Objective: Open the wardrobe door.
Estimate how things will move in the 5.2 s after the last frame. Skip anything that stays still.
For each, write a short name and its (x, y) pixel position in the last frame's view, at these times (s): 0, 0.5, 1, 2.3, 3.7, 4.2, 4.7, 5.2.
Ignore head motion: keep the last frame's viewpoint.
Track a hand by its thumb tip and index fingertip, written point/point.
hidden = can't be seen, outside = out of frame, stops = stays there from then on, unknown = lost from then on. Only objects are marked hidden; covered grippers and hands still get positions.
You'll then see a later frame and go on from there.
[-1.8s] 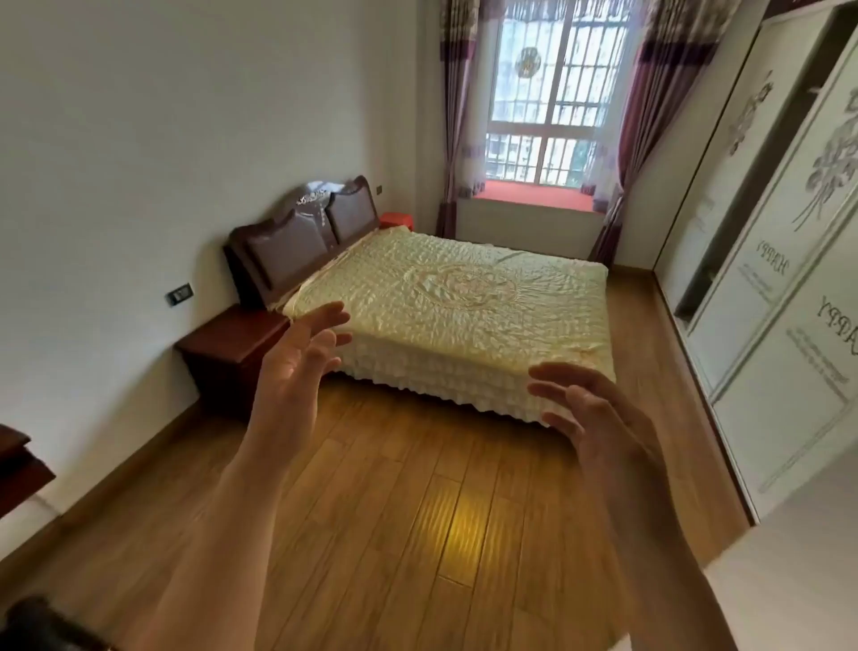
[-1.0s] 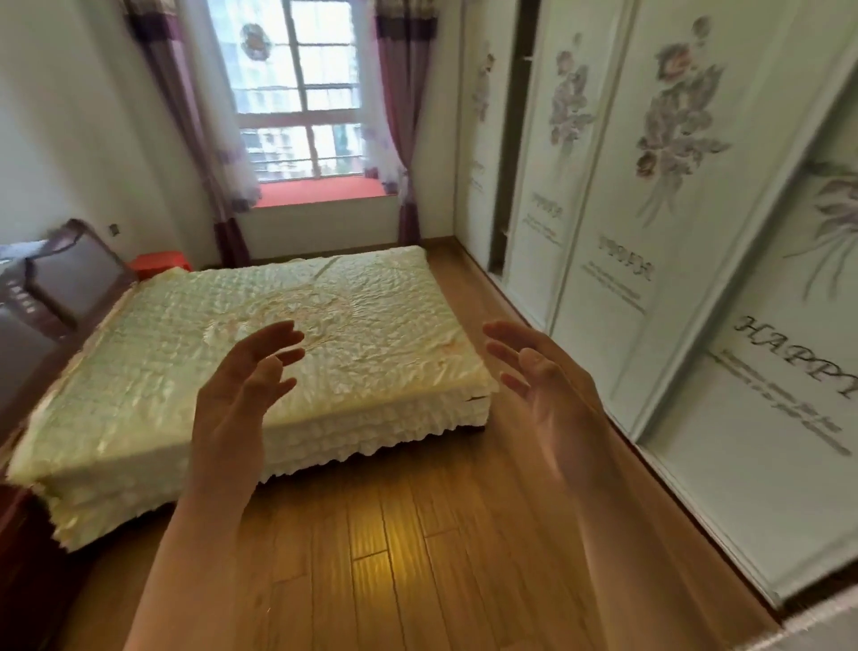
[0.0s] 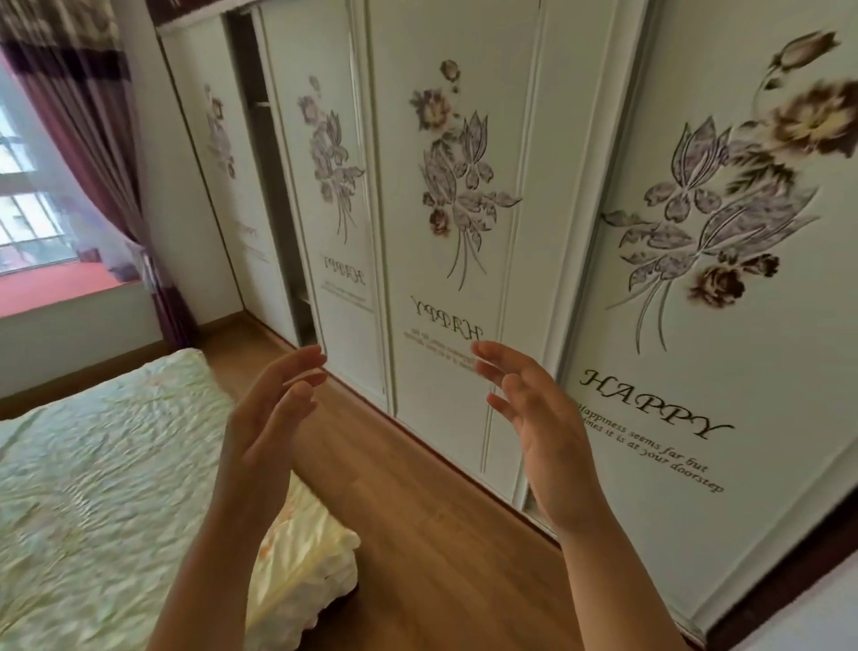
white sliding wardrobe door with flower print: (469, 215) (469, 215) (469, 215) (475, 172) (534, 172) (567, 175) (612, 172) (640, 175)
left hand: (301, 383)/(318, 349) (336, 250)/(349, 238) (379, 214)/(389, 206) (458, 165)/(453, 135) (528, 173)/(525, 140) (563, 179)/(564, 147) (605, 190)/(614, 158) (634, 194)/(652, 164)
right hand: (504, 378)/(478, 346) (442, 257)/(436, 245) (455, 219)/(457, 210) (471, 172)/(479, 143) (547, 181)/(561, 147) (590, 188)/(605, 150) (626, 198)/(662, 147) (670, 206)/(709, 150)

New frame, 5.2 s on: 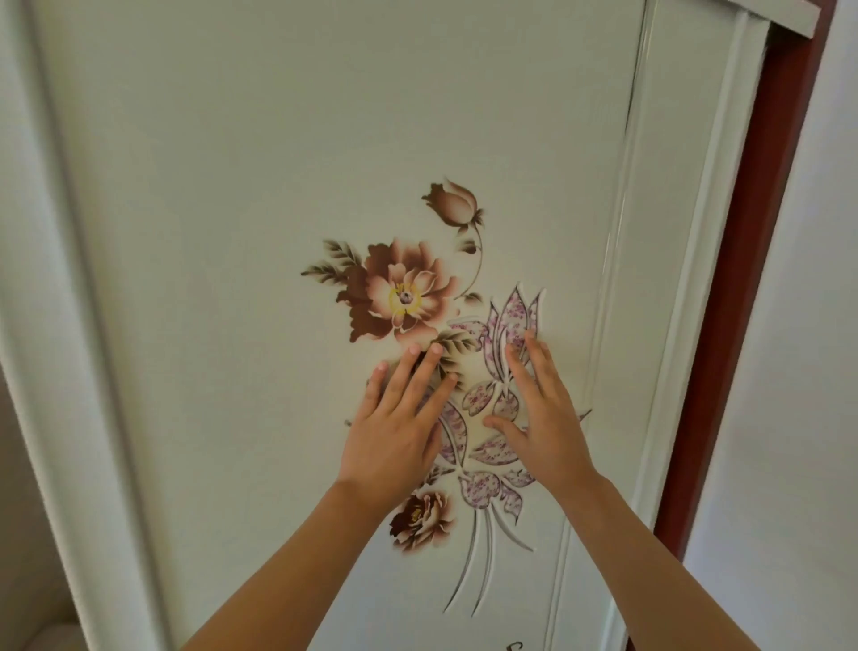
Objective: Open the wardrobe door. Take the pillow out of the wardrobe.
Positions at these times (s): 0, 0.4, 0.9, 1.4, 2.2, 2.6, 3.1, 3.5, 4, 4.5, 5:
white sliding wardrobe door with flower print: (429, 383) (428, 383) (417, 376) (378, 382) (472, 383) (470, 382) outside stops
left hand: (439, 416)/(448, 366) (416, 423)/(426, 375) (240, 437)/(228, 376) (183, 474)/(155, 402) (274, 469)/(250, 398) (279, 474)/(255, 396) (179, 493)/(139, 412) outside outside (68, 589)/(65, 563) (101, 624)/(100, 598)
right hand: (483, 415)/(515, 337) (476, 410)/(505, 339) (284, 443)/(307, 358) (213, 468)/(216, 391) (312, 465)/(314, 392) (321, 460)/(320, 391) (200, 493)/(209, 417) (11, 590)/(37, 502) (75, 590)/(118, 540) (148, 577)/(177, 546) (163, 608)/(190, 578)

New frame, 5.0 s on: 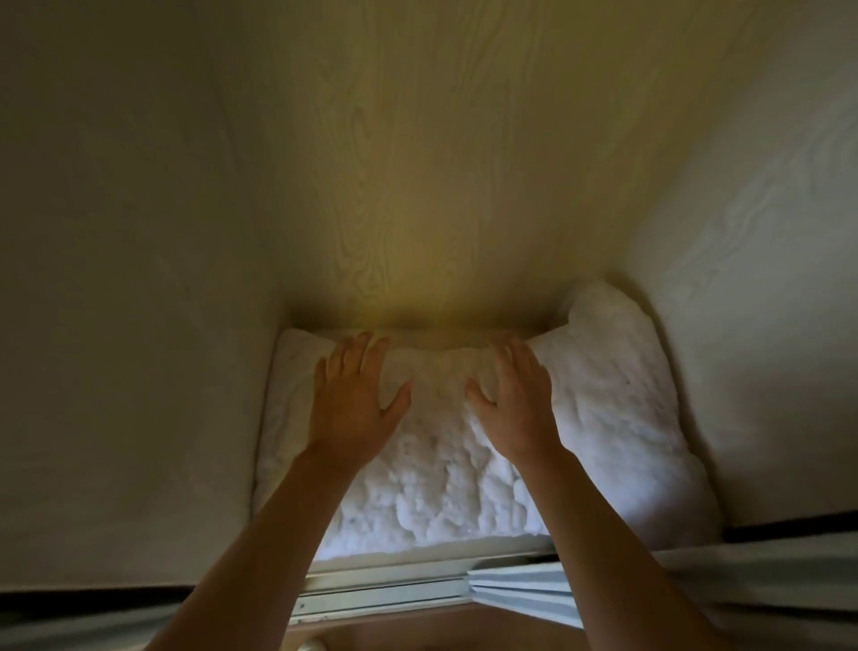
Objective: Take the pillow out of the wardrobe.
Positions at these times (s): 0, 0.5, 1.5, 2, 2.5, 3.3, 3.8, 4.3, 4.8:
white fluffy pillow: (469, 443) (469, 443) (452, 442) (455, 442) (457, 442) (469, 454) (468, 585) outside hidden
left hand: (407, 384)/(383, 343) (420, 416)/(393, 368) (382, 428)/(364, 393) (400, 439)/(383, 419) (397, 430)/(380, 420) (399, 464)/(368, 458) (405, 566)/(361, 562) outside unknown
right hand: (468, 381)/(488, 349) (456, 397)/(480, 362) (491, 430)/(518, 377) (489, 454)/(508, 401) (506, 463)/(516, 434) (513, 410)/(513, 380) (505, 438)/(494, 407) (532, 491)/(513, 448) outside

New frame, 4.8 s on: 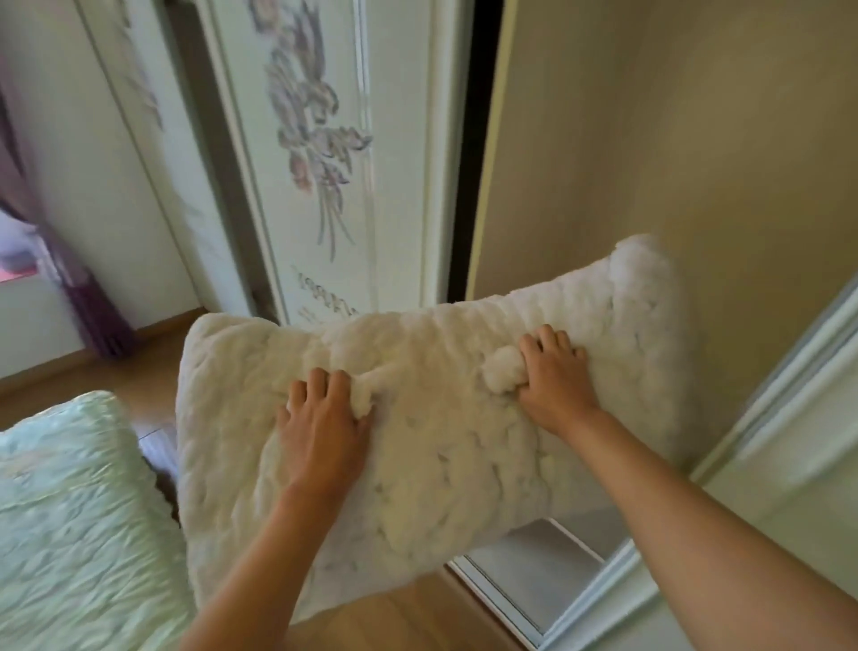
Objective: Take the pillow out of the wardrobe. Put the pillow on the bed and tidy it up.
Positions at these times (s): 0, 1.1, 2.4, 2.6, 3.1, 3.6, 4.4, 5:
white fluffy pillow: (436, 436) outside hidden hidden hidden hidden hidden hidden
left hand: (374, 400)/(345, 399) outside unknown
right hand: (528, 385)/(527, 364) (192, 596)/(177, 549) unknown

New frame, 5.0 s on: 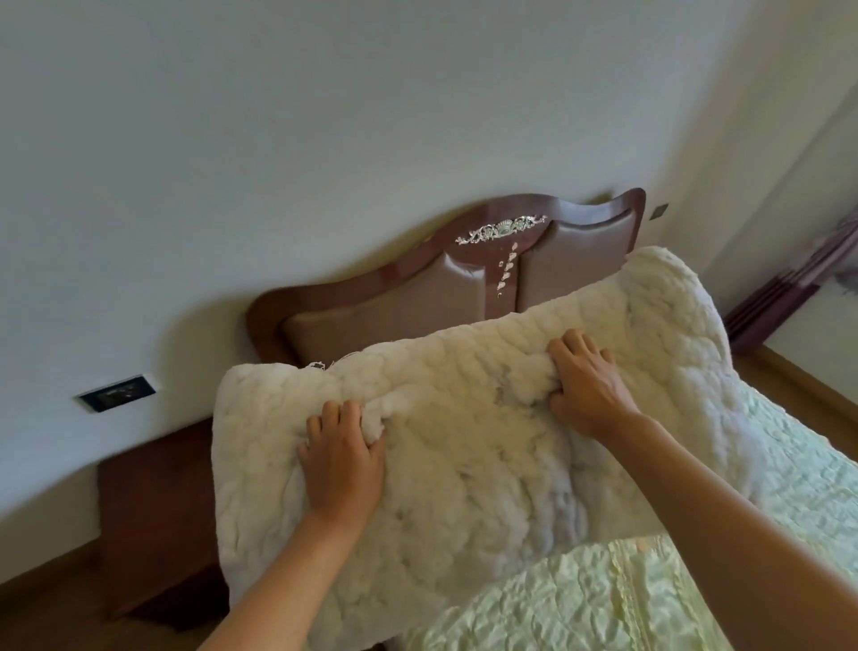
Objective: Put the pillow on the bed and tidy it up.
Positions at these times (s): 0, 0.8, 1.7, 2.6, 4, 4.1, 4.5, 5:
white fluffy pillow: (483, 450) (471, 426) (466, 419) (461, 419) (460, 420) (458, 419) (459, 421) (453, 417)
left hand: (383, 432)/(362, 425) (420, 422)/(408, 419) (433, 415)/(419, 412) (451, 445)/(437, 423) (355, 415)/(357, 421) (352, 415)/(354, 421) (362, 418)/(353, 420) (421, 433)/(405, 413)
right hand: (558, 396)/(553, 370) (520, 385)/(513, 371) (504, 374)/(493, 361) (464, 406)/(463, 384) (433, 410)/(431, 388) (431, 408)/(431, 386) (430, 416)/(428, 391) (472, 395)/(476, 372)

